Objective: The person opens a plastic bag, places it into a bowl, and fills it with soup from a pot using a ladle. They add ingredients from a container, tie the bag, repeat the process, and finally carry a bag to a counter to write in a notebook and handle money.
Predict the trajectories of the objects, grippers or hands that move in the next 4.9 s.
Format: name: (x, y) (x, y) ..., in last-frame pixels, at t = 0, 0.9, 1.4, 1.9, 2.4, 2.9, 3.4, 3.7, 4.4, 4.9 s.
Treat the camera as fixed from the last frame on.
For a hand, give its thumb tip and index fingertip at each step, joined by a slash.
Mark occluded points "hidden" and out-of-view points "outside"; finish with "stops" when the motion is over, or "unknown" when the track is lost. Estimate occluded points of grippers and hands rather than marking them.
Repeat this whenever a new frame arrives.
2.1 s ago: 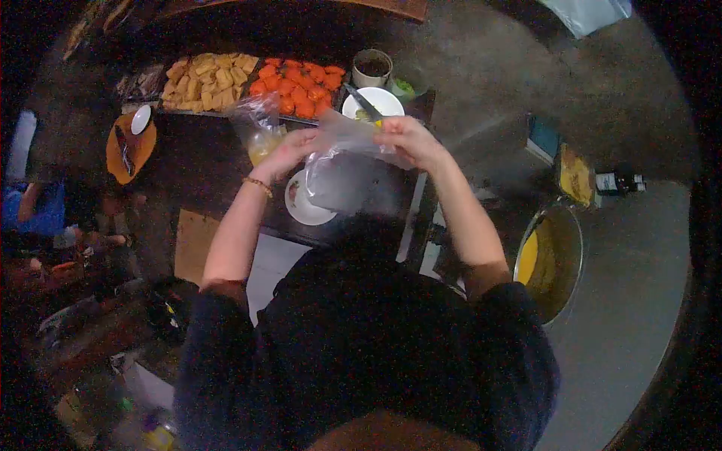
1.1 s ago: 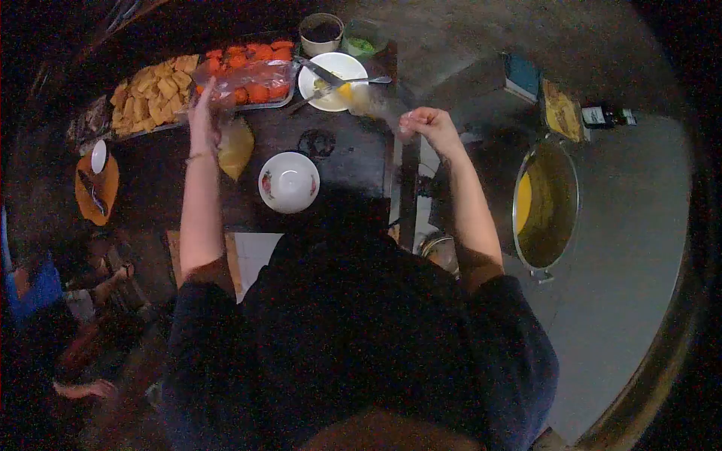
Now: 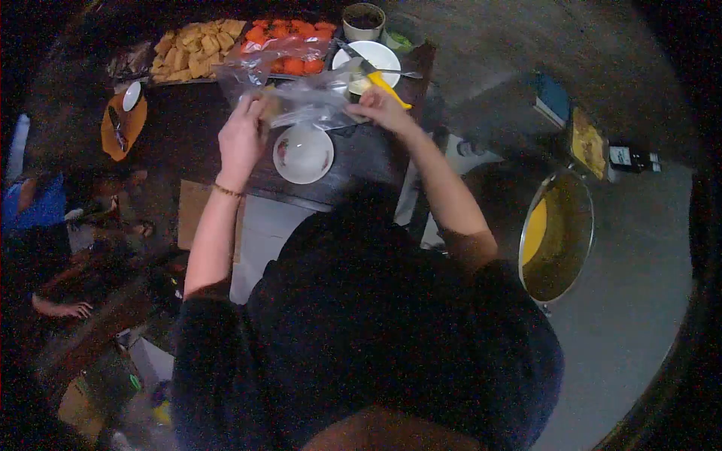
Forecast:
white bowl with flower print: (303, 154) (460, 109) (437, 109) (439, 99) (523, 107) (502, 139) (514, 127) (518, 132) (536, 151) (547, 164)
clear plastic bag: (310, 107) (453, 91) (441, 100) (448, 89) (517, 103) (491, 133) (510, 118) (514, 125) (527, 139) (535, 148)
long-handled metal ladle: hidden (552, 187) (552, 187) (552, 187) (552, 187) (557, 209) (578, 294) (568, 241) (576, 265) (547, 293)
left hand: (262, 119)/(273, 97) (442, 116)/(471, 69) (426, 158)/(424, 152) (419, 105)/(417, 100) (482, 96)/(486, 99) (496, 119)/(488, 109) (510, 124)/(503, 105) (522, 124)/(510, 111) unknown
right hand: (353, 106)/(369, 104) (466, 147)/(496, 124) (454, 132)/(455, 126) (453, 108)/(469, 85) (505, 94)/(523, 80) (568, 173)/(574, 182) (599, 309)/(594, 308) (579, 214)/(576, 216) (574, 247)/(573, 250) (537, 323)/(536, 319)

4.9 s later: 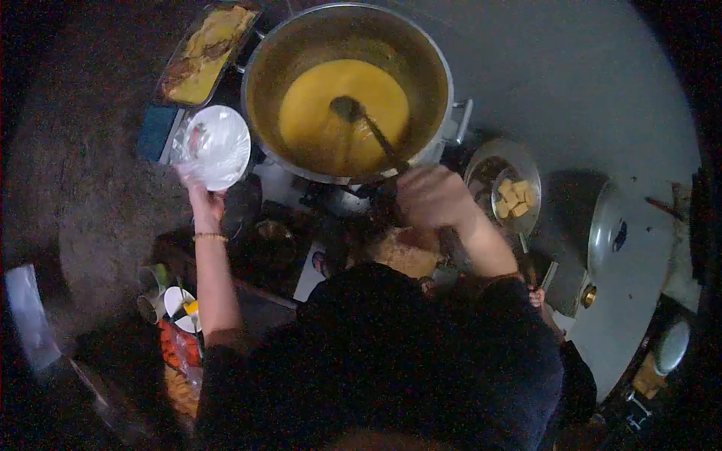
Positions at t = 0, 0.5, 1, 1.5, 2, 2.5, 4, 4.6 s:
white bowl with flower print: (213, 148) (224, 137) (259, 104) (251, 91) (219, 141) (285, 88) (293, 97) (209, 335)
clear plastic bag: (209, 151) (221, 141) (255, 107) (248, 93) (217, 143) (281, 89) (290, 99) (209, 337)
long-handled metal ladle: (386, 147) (412, 120) (520, 88) (456, 141) (414, 124) (502, 100) (497, 82) (272, 180)
left hand: (187, 164)/(199, 154) (200, 151)/(213, 146) (219, 107)/(243, 108) (218, 107)/(233, 102) (184, 146)/(202, 146) (247, 84)/(267, 84) (246, 104)/(268, 94) (189, 351)/(199, 335)
right hand: (402, 236)/(406, 216) (530, 128)/(517, 142) unknown

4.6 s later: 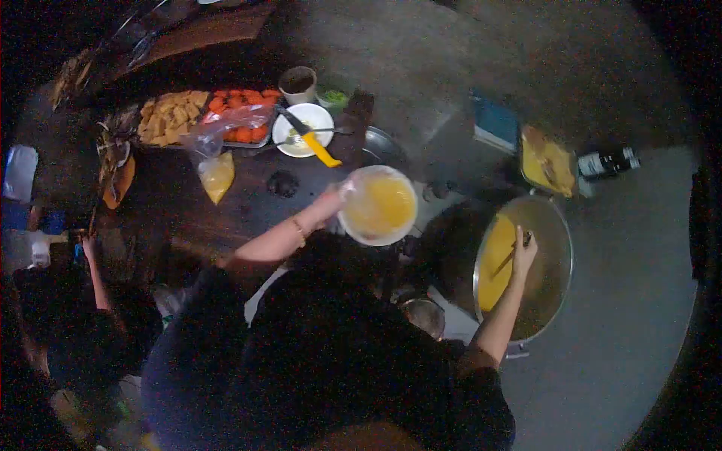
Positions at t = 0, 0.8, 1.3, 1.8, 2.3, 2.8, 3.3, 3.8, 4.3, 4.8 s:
white bowl with flower print: (378, 205) (246, 126) (261, 122) (275, 111) (278, 118) (281, 105) (276, 151) (274, 194) (270, 205) (270, 205)
clear plastic bag: (376, 205) (244, 124) (260, 120) (273, 108) (276, 117) (279, 104) (273, 147) (272, 191) (267, 196) (248, 188)
long-handled metal ladle: (508, 259) (504, 206) stops
left hand: (356, 178)/(361, 186) (215, 118)/(229, 123) (231, 115)/(242, 117) (249, 100)/(259, 105) (251, 103)/(261, 108) (255, 88)/(267, 97) (266, 118)/(281, 120) (266, 170)/(278, 176) (262, 190)/(257, 189) (247, 191)/(247, 180)
right hand: (518, 225)/(521, 234) (308, 96)/(317, 88) (322, 83)/(321, 84) (348, 94)/(349, 90) (352, 87)/(350, 88) (329, 82)/(329, 79) (265, 102)/(266, 107) (272, 156)/(275, 157) (265, 160)/(269, 167) (245, 179)/(243, 176)

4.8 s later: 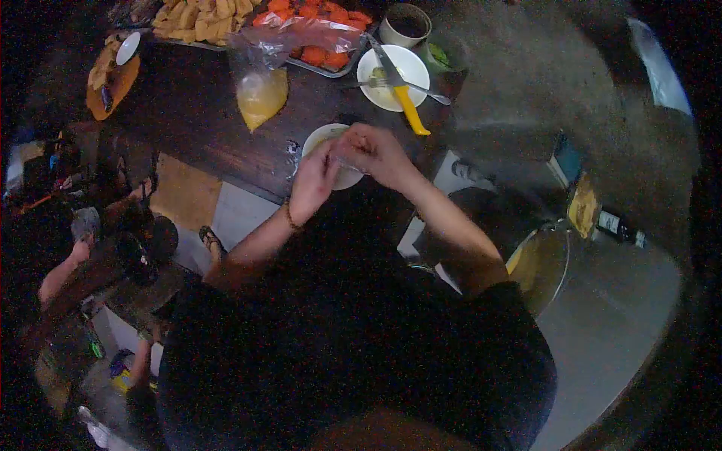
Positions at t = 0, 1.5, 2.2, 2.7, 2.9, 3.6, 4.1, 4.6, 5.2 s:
clear plastic bag: (344, 156) (352, 144) (350, 149) (322, 153) (289, 138) (294, 121) (292, 144) stops
clear plastic bag: hidden hidden hidden hidden hidden hidden (625, 47) (407, 154) (371, 170)
left hand: (338, 156)/(337, 140) (345, 159)/(344, 160) (323, 152)/(346, 155) (292, 136)/(312, 132) (259, 121)/(283, 120) (261, 102)/(275, 101) (496, 95)/(496, 55) (415, 121)/(415, 110) (323, 144)/(328, 147)
right hand: (347, 146)/(343, 139) (372, 137)/(364, 144) (340, 165)/(335, 171) (321, 148)/(316, 132) (293, 130)/(289, 117) unknown

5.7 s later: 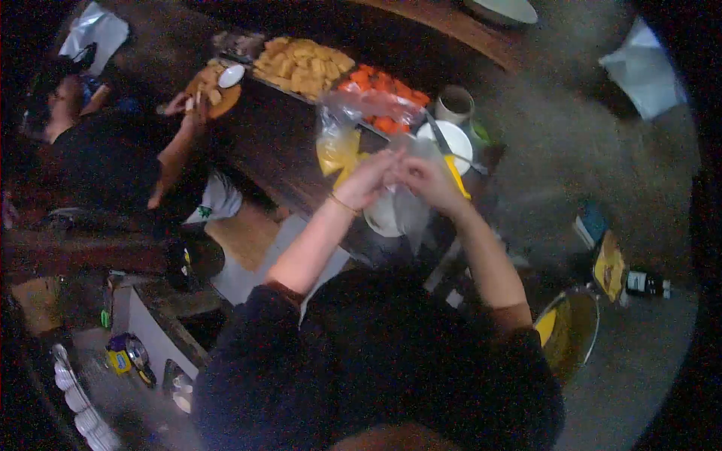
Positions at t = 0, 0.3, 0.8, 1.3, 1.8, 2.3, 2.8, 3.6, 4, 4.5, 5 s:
white bowl with flower print: (393, 207) (393, 207) (393, 207) (394, 207) (467, 157) (436, 175) (432, 166) (504, 176) (421, 216) (194, 296) (123, 290)
clear plastic bag: (411, 197) (409, 204) (394, 170) (376, 168) (413, 205) (430, 161) (428, 154) (495, 173) (417, 217) (195, 297) (123, 292)
left hand: (398, 150)/(404, 155) (392, 151)/(398, 159) (345, 158)/(342, 155) (342, 165)/(352, 158) (408, 168)/(410, 129) (432, 226)/(432, 212) (410, 168)/(409, 165) (488, 171)/(490, 169) (397, 192)/(409, 187) (178, 304)/(187, 295) (114, 293)/(120, 286)
right hand: (394, 171)/(399, 177) (393, 174)/(399, 177) (438, 148)/(443, 151) (412, 208)/(422, 197) (474, 179)/(493, 162) (441, 196)/(442, 190) (464, 174)/(476, 164) (494, 178)/(509, 168) (495, 211)/(493, 212) (263, 270)/(265, 262) (159, 261)/(157, 259)

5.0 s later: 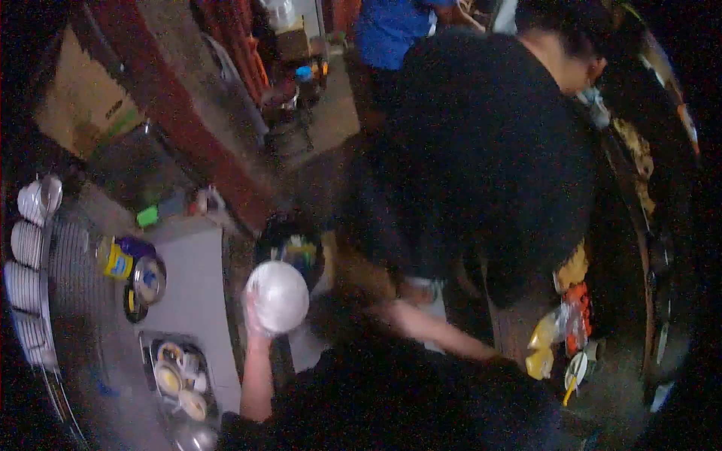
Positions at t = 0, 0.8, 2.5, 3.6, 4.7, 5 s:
white bowl with flower print: (278, 297) (311, 143) (329, 114) (371, 77) (401, 62) (405, 62)
clear plastic bag: (274, 298) (309, 143) (327, 114) (371, 77) (401, 61) (405, 61)
spiral notebook: hidden (427, 22) (427, 22) (445, 8) (456, 17) (457, 16)
left hand: (257, 288)/(266, 277) (304, 129)/(313, 133) (321, 103)/(329, 107) (442, 52)/(441, 54) (413, 33)/(410, 34) (418, 35)/(416, 35)
right hand: (382, 321)/(374, 311) (355, 159)/(359, 158) (366, 165)/(367, 158) (439, 25)/(440, 28) (473, 49)/(474, 55) (474, 51)/(471, 55)

